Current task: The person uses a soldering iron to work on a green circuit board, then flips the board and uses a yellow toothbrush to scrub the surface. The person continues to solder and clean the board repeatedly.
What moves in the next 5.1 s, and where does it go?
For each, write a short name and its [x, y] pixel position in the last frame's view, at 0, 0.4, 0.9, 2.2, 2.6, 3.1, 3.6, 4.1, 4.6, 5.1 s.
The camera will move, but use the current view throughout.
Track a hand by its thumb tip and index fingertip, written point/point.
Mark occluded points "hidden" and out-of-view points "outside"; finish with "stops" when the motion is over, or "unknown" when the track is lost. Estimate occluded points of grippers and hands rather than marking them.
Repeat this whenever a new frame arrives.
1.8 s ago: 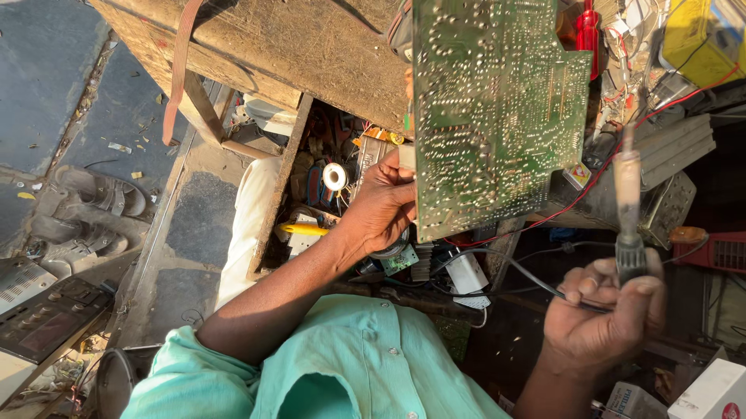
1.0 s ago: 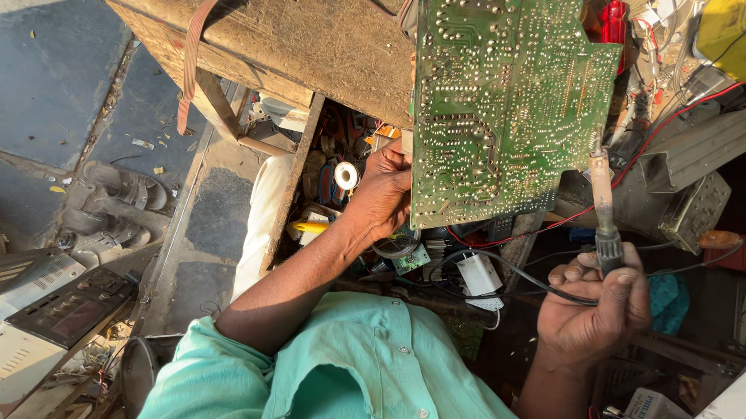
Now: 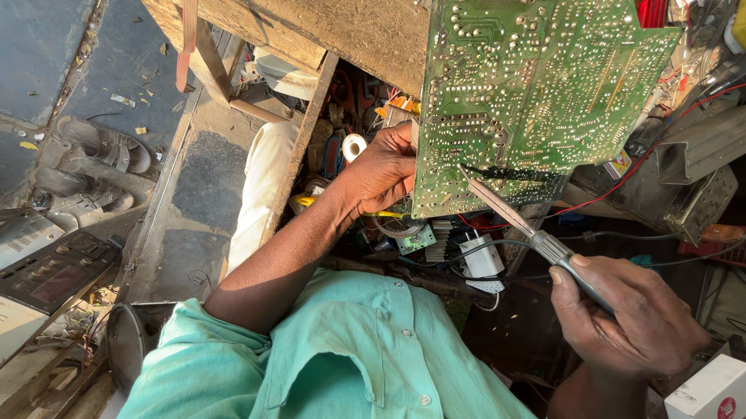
large green circuit board: [534, 93] [535, 93] [534, 94] [527, 95] [527, 94] [528, 93] [525, 92] [526, 90] [512, 91] [408, 58]
soldering iron: [545, 244] [541, 242] [528, 244] [501, 244] [510, 232] [506, 237] [515, 234] [518, 235] [647, 242] [659, 170]
left hand: [434, 161]/[445, 140] [434, 162]/[446, 138] [432, 161]/[442, 140] [429, 163]/[440, 144] [428, 163]/[440, 139] [428, 164]/[439, 139] [425, 160]/[439, 138] [426, 162]/[443, 130] [408, 154]/[404, 141] [348, 147]/[343, 149]
right hand: [562, 270]/[585, 258] [553, 272]/[576, 255] [529, 288]/[542, 265] [491, 285]/[496, 267] [514, 270]/[531, 262] [505, 283]/[515, 261] [515, 284]/[521, 258] [513, 284]/[520, 257] [684, 261]/[683, 259] [664, 184]/[653, 185]

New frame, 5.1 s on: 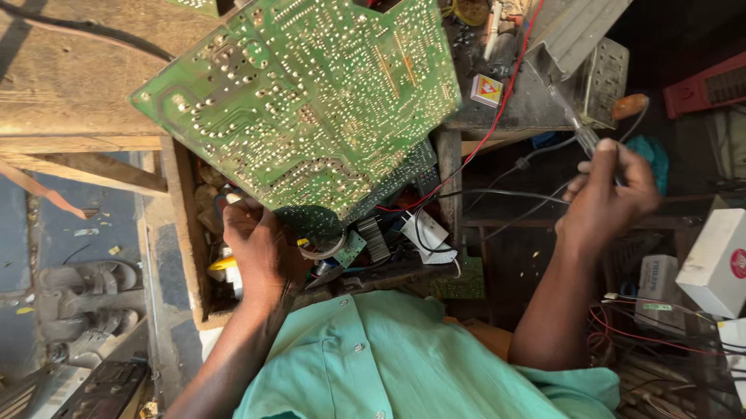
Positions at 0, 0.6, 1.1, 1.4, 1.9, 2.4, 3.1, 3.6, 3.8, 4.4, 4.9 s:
large green circuit board: [309, 99] [309, 99] [394, 67] [393, 39] [378, 40] [405, 24] stops
soldering iron: [584, 135] [611, 137] stops
yellow toothbrush: [224, 264] [224, 264] [224, 264] [224, 264] [224, 264] [224, 264] [224, 264] [335, 238] [343, 227] [314, 225] [288, 222]
small dark electronic component: hidden hidden hidden hidden [399, 172] [434, 182] [443, 165] hidden hidden hidden hidden
wooden drawer full of parts: [321, 230] [321, 230] [321, 230] [321, 230] [321, 230] [321, 230] [321, 230] [321, 230] [321, 230] [369, 227] [366, 230]
left hand: [279, 196]/[274, 199] [331, 173]/[323, 179] [302, 126]/[293, 133] [280, 115]/[266, 116] [390, 177]/[383, 171] [421, 186]/[415, 181] [432, 184]/[422, 170] [321, 249]/[324, 220] [320, 253]/[334, 218] [293, 256]/[294, 220] [278, 247]/[272, 218]
right hand: [607, 143]/[598, 146] [528, 175]/[571, 151] [440, 152]/[437, 132] [414, 140]/[419, 112] [429, 167]/[436, 132] [434, 189]/[446, 180] [463, 171]/[464, 164] [580, 79]/[581, 91] [554, 140]/[558, 126] [453, 243]/[464, 231] [452, 245]/[462, 232]

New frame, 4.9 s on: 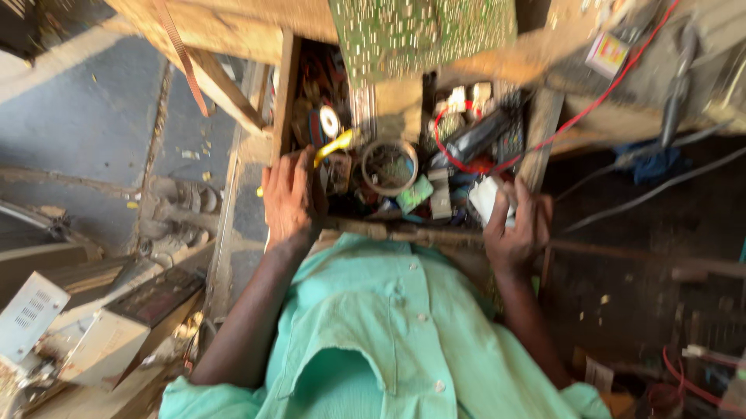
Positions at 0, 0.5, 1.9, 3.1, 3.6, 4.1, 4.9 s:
large green circuit board: [420, 26] [420, 26] [420, 26] [420, 26] [420, 26] [420, 26] outside
soldering iron: [680, 84] [680, 84] [680, 84] [680, 84] [680, 84] [742, 65] outside
yellow toothbrush: [326, 149] [308, 74] [270, 15] [202, 74] [97, 70] outside outside
wooden drawer full of parts: [406, 151] [420, 144] [435, 122] [429, 133] [408, 102] stops
left hand: [317, 178]/[311, 144] [344, 85]/[310, 51] [301, 39]/outside [160, 95]/[223, 65] [67, 62]/[117, 62] outside outside
right hand: [504, 190]/[517, 175] [527, 186]/[553, 166] [542, 111]/[566, 84] [535, 135]/[564, 109] [562, 120]/[617, 97] [714, 117]/[739, 111] outside

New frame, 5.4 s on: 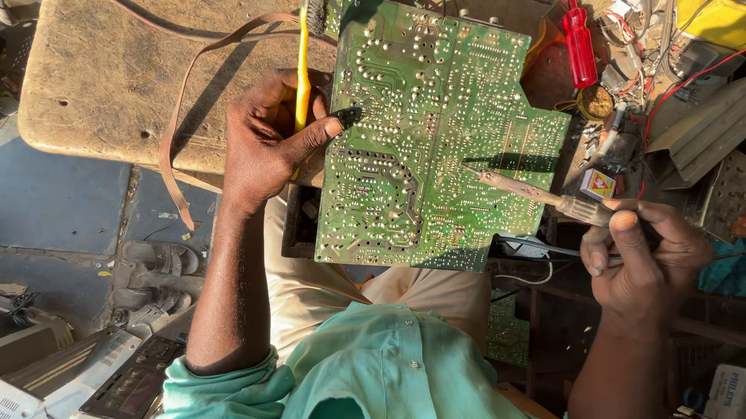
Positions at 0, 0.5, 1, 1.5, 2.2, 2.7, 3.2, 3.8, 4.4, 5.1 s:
soldering iron: [577, 207] [571, 203] [565, 197] [570, 195] [575, 211] [595, 217] [676, 226] [572, 228] [568, 222] [568, 215]
yellow toothbrush: [303, 81] [305, 82] [306, 83] [286, 87] [443, 150] [450, 163] [484, 209] [267, 186] [313, 215] [311, 211]
left hand: [340, 125]/[323, 95] [340, 128]/[327, 95] [341, 129]/[323, 115] [305, 124]/[292, 95] [408, 245]/[420, 165] [428, 260]/[443, 184] [450, 284]/[472, 227] [316, 211]/[251, 181] [371, 268]/[296, 197] [373, 280]/[298, 195]
right hand: [627, 216]/[616, 220] [617, 214]/[619, 210] [598, 202]/[596, 201] [596, 194]/[592, 194] [586, 202]/[587, 196] [617, 210]/[607, 210] [706, 238]/[679, 239] [610, 227]/[595, 231] [607, 225]/[595, 228] [600, 219]/[596, 218]

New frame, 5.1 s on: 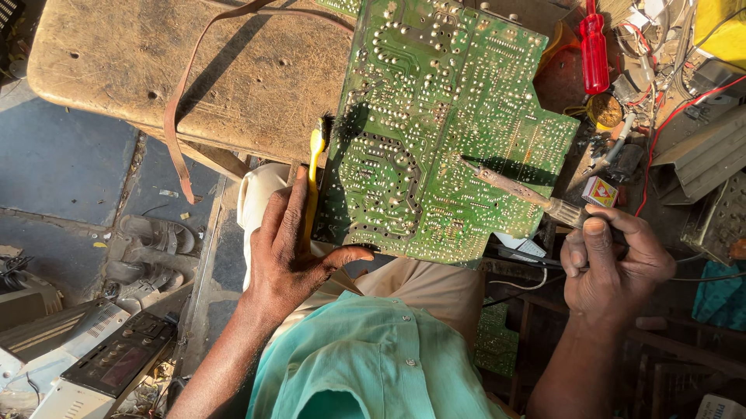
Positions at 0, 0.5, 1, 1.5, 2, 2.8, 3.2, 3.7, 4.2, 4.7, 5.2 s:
soldering iron: [564, 211] [565, 204] [558, 207] [552, 207] [715, 230] [567, 219] [565, 218] [564, 214] [566, 210] [560, 210] [556, 213]
yellow toothbrush: [312, 186] [323, 167] [338, 151] [451, 150] [461, 157] [302, 134] [315, 135] [313, 136] [316, 134] [371, 145] [458, 162]
left hand: [367, 262]/[301, 169] [365, 251]/[311, 156] [335, 221]/[321, 164] [419, 230]/[431, 160] [414, 236]/[431, 229] [322, 172]/[289, 125] [327, 175]/[302, 131] [323, 175]/[300, 132] [326, 174]/[306, 132] [365, 211]/[356, 160] [420, 242]/[440, 169]
right hand: [596, 223]/[592, 222] [597, 217]/[600, 214] [588, 216]/[588, 214] [576, 215]/[574, 212] [738, 285]/[715, 269] [606, 230]/[592, 231] [602, 229]/[589, 229] [601, 226]/[594, 225] [600, 222]/[601, 221] [594, 221]/[595, 216] [584, 221]/[581, 217]

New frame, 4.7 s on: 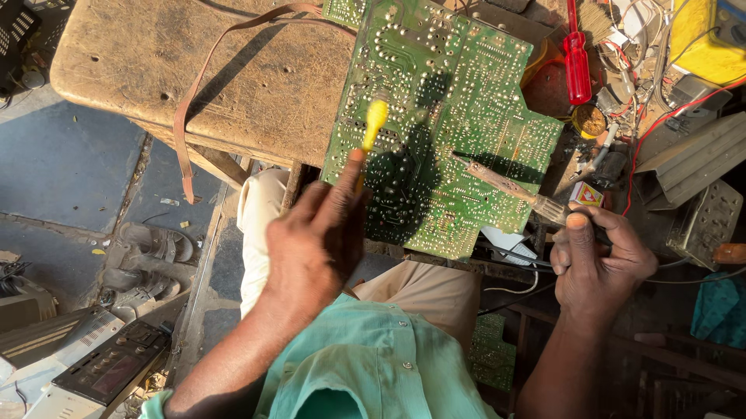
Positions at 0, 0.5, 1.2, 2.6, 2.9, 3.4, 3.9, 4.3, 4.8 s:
soldering iron: [548, 208] [544, 211] [601, 228] [548, 220] [547, 220] [550, 218] [550, 214] [548, 215] [541, 216]
yellow toothbrush: [368, 140] [450, 159] [472, 265] [310, 120] [311, 120] [313, 119] [314, 120] [362, 135] [449, 162]
left hand: [362, 204]/[354, 152] [414, 237]/[433, 164] [437, 276]/[435, 261] [321, 163]/[298, 122] [322, 162]/[301, 122] [322, 162]/[301, 120] [324, 165]/[303, 121] [359, 204]/[354, 147] [409, 241]/[428, 171]
right hand: [579, 218]/[580, 214] [570, 218]/[567, 214] [638, 247]/[615, 248] [582, 231]/[568, 234] [580, 230]/[568, 232] [576, 230]/[574, 229] [574, 223]/[574, 219] [574, 223]/[572, 219] [565, 226]/[563, 219]

